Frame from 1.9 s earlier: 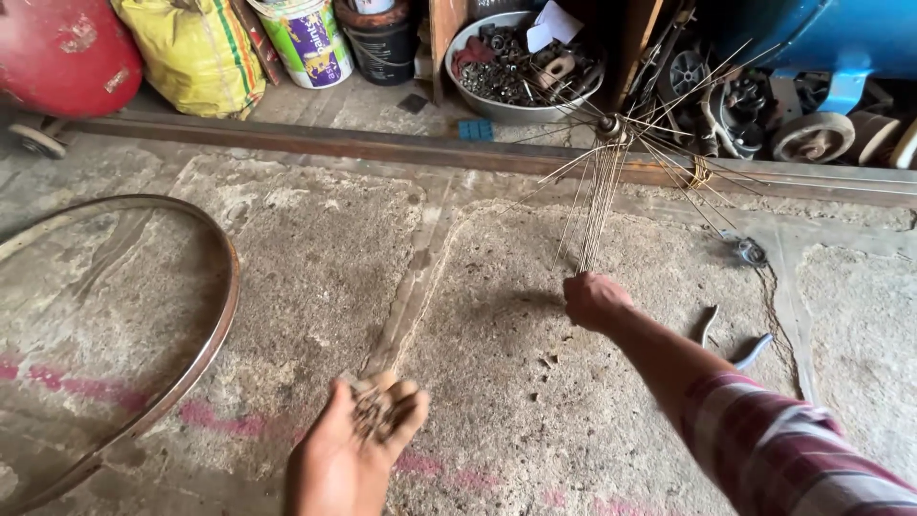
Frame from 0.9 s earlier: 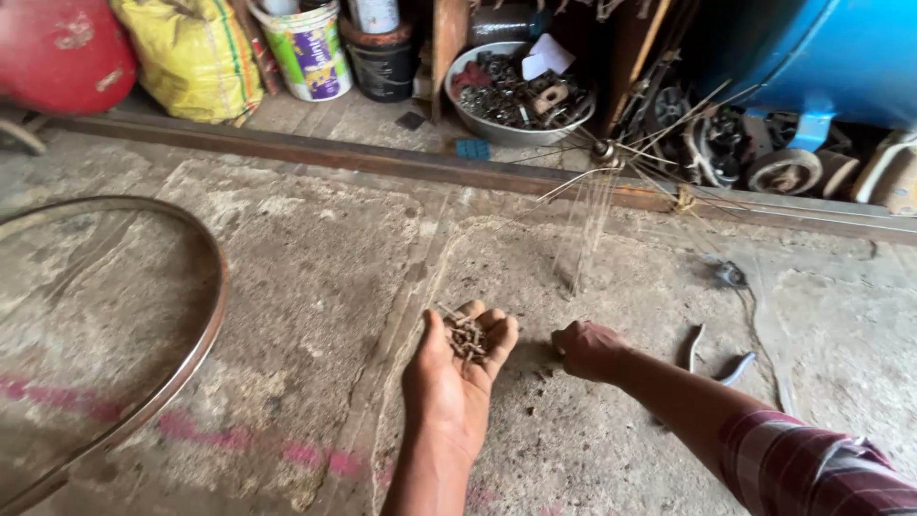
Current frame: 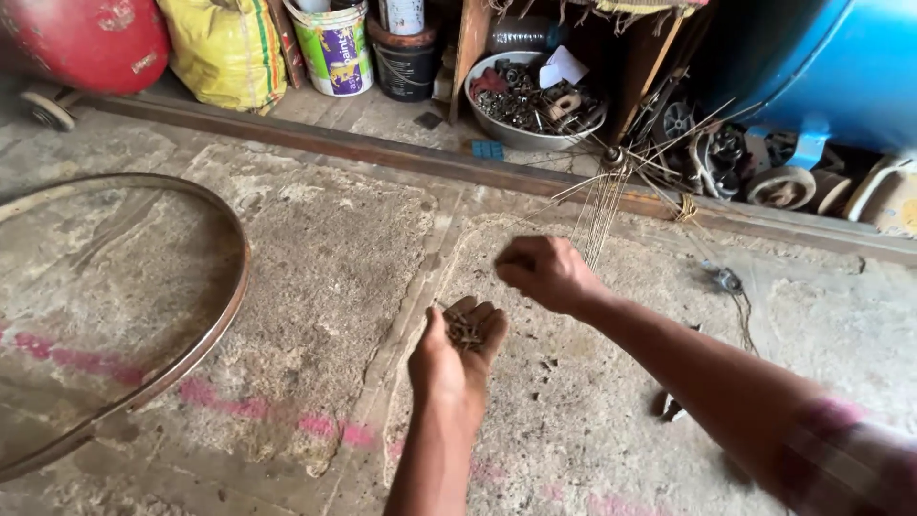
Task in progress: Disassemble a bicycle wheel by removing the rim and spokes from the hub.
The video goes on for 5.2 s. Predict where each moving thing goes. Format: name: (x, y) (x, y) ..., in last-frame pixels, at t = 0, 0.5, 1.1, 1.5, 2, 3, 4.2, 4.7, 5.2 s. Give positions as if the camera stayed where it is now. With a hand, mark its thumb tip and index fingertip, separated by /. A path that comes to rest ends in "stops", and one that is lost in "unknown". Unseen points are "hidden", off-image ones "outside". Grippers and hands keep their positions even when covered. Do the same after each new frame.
handful of spoke nipples: (464, 331) (434, 343) (435, 347) (433, 349) (424, 348) (425, 336) (424, 335) (408, 394) (421, 508)
left hand: (429, 315)/(470, 306) (388, 322)/(441, 314) (392, 323)/(445, 318) (389, 323)/(443, 318) (382, 327)/(433, 322) (387, 318)/(437, 310) (376, 315)/(430, 308) (365, 372)/(415, 359) (344, 501)/(412, 477)
right hand: (504, 264)/(504, 269) (533, 332)/(535, 337) (553, 359)/(553, 367) (536, 353)/(543, 363) (470, 297)/(476, 294) (536, 356)/(542, 365) (536, 384)/(539, 396) (478, 355)/(477, 361) (438, 395)/(423, 402)

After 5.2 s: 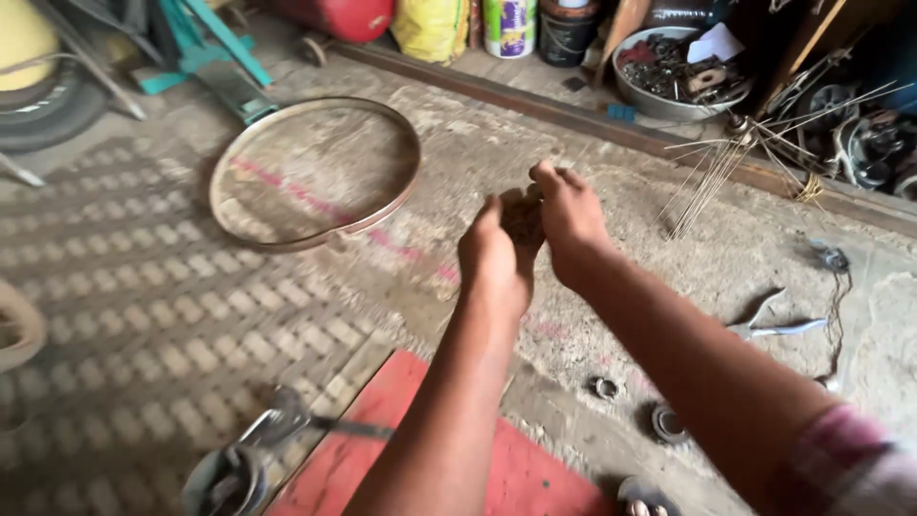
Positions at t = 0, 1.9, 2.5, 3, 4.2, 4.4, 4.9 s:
handful of spoke nipples: (521, 218) hidden hidden hidden hidden hidden (395, 393)
long flat metal wrench tool: (315, 423) (315, 423) (315, 423) (315, 423) (315, 423) (256, 432) (268, 408)
left hand: (488, 203)/(521, 200) (808, 190)/(861, 181) outside outside/(868, 200) (266, 386)/(264, 380) (270, 390)/(272, 390) (323, 370)/(329, 365)
right hand: (542, 167)/(533, 178) outside outside outside (350, 354)/(344, 377) (361, 368)/(355, 385) (393, 362)/(379, 381)

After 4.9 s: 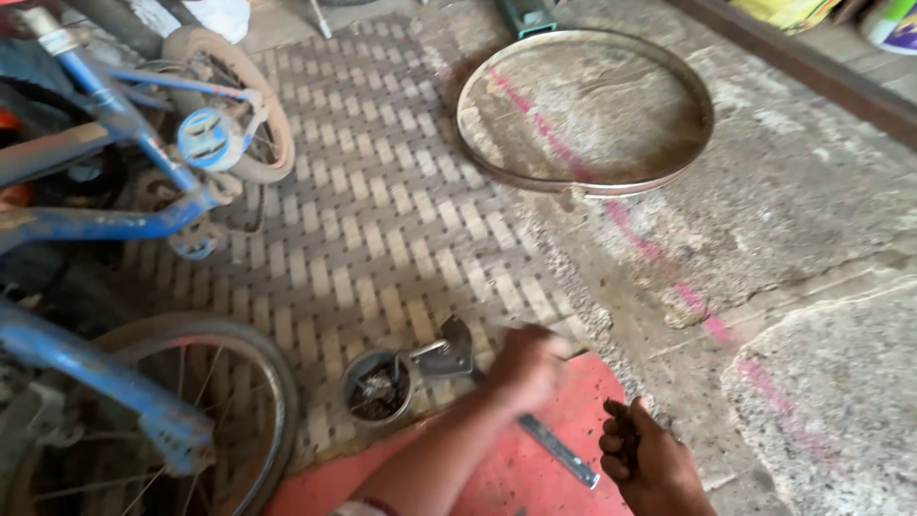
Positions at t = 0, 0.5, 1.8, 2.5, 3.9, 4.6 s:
handful of spoke nipples: (625, 437) hidden (675, 487) outside outside outside
long flat metal wrench tool: (480, 376) (470, 395) stops
small round cup of parts: (378, 387) (363, 415) (301, 386) stops
left hand: (549, 365)/(555, 363) (413, 417)/(395, 336) (518, 451)/(521, 428) (577, 472)/(577, 463) outside outside
right hand: (635, 400)/(608, 412) (560, 434)/(553, 424) (682, 453)/(661, 455) outside/(677, 510) outside unknown

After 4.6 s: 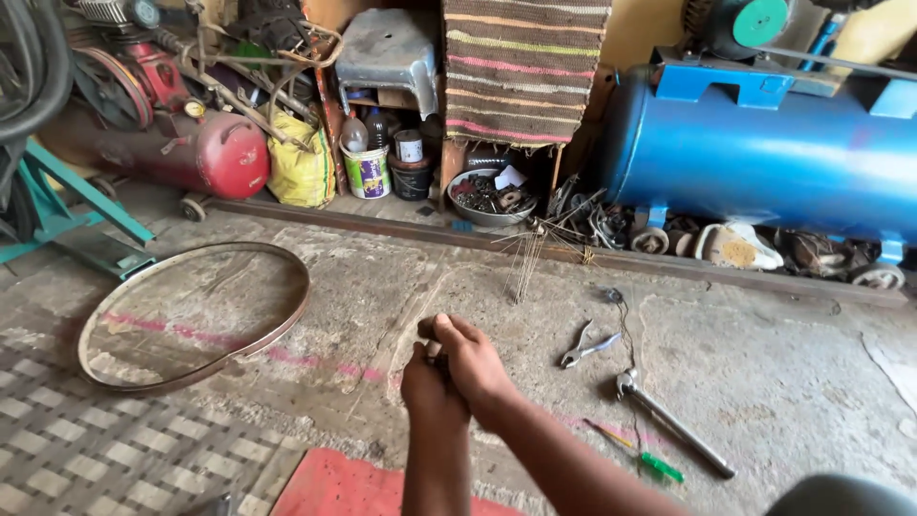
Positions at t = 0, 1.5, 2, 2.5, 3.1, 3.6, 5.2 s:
handful of spoke nipples: (436, 357) hidden (463, 343) (417, 385) (364, 435) hidden hidden
small metal ring nut: (491, 440) (491, 440) (491, 440) (491, 440) (491, 440) (491, 440) (467, 454)
left hand: (417, 346)/(439, 328) (461, 324)/(485, 320) (442, 338)/(470, 326) unknown
right hand: (443, 318)/(422, 327) (482, 350)/(457, 347) (476, 305)/(463, 317) (452, 297)/(441, 306) (373, 299)/(363, 316) (373, 385)/(372, 395) (467, 443)/(454, 432)

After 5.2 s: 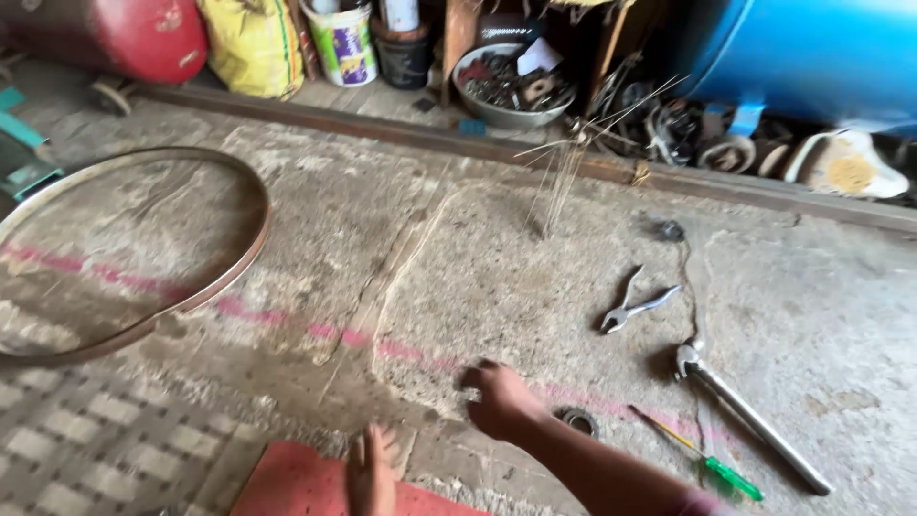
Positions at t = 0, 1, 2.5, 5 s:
blue-handled pliers: (632, 304) (634, 278) outside hidden
metal-handled hammer: (745, 413) (745, 413) (841, 415) hidden
green-handled screwdriver: (702, 457) (702, 457) (762, 413) hidden
dark freewheel sprocket: (576, 423) hidden (715, 394) hidden
right hand: (477, 405)/(459, 388) (623, 292)/(608, 276) (754, 425)/(756, 423) (526, 153)/(559, 148)

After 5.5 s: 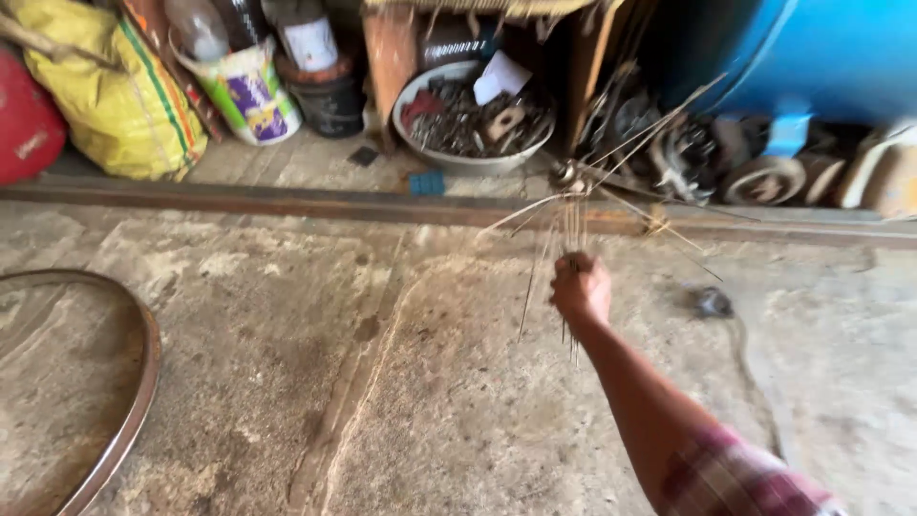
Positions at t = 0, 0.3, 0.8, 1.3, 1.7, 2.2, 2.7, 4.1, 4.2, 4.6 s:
wheel hub with spokes: (570, 179) (571, 157) (733, 254) (600, 499) (636, 488) (607, 426) (585, 418) (583, 352) (574, 354) (565, 407)
right hand: (562, 261)/(560, 263) (633, 320)/(627, 327) outside unknown

